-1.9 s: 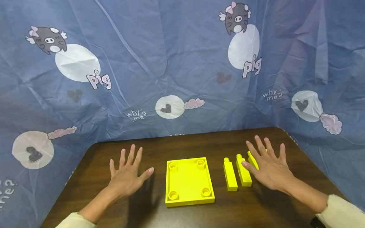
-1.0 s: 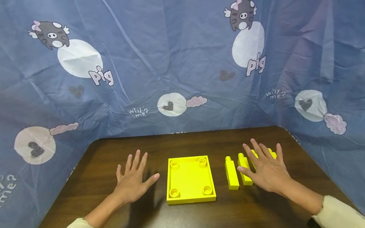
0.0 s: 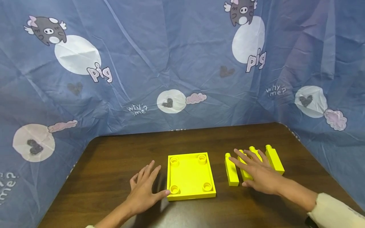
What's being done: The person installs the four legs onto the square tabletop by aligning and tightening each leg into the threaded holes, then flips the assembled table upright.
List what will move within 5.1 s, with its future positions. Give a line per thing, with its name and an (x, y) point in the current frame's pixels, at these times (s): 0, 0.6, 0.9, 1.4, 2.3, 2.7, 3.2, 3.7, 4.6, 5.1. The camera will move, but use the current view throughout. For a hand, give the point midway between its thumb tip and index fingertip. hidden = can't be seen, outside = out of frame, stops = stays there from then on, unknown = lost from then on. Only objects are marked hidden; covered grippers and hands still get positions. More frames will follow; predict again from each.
yellow table leg: (232, 170) (232, 170) (232, 170) (232, 170) (231, 170) (230, 172) (226, 169) (224, 159) (214, 153) (207, 152)
left hand: (165, 175) (171, 183) stops
right hand: (231, 168) (229, 172) (227, 174) (229, 174) (227, 176) (222, 172) (219, 166) (220, 154) (212, 145) (204, 145)

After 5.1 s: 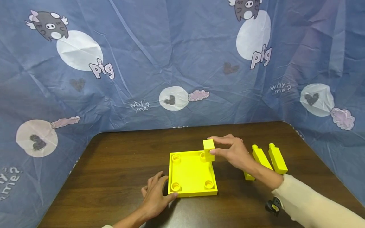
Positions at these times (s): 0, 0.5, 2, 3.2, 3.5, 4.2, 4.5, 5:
yellow table leg: (209, 151) (201, 149) (178, 146) (174, 149) stops
right hand: (206, 143) (199, 140) (178, 138) (174, 140) (173, 141) (173, 141) (172, 140) (170, 140)

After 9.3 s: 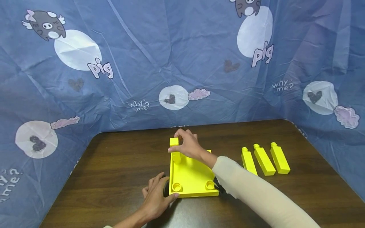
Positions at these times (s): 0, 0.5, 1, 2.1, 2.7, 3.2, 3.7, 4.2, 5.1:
right hand: (171, 143) (170, 139) (171, 141) (171, 141) (179, 140) (189, 145) (204, 146) (217, 148) (241, 154)

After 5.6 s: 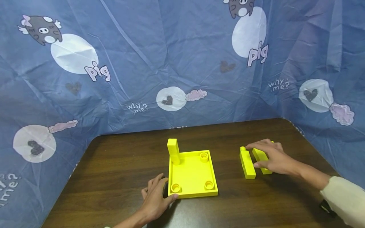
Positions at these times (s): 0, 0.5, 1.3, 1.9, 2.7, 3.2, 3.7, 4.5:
yellow table leg: (247, 163) (247, 163) (247, 163) (247, 163) (247, 164) (245, 166) (243, 165) (231, 154)
right hand: (244, 154) (249, 156) (252, 161) (246, 167) (243, 169) (236, 167) (233, 165) (226, 151)

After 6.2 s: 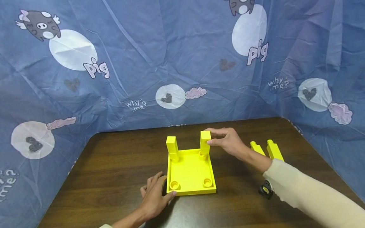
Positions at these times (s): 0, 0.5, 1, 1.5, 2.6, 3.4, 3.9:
right hand: (203, 135) (202, 136) (201, 137) (200, 136) (198, 137) (197, 133) (195, 134)

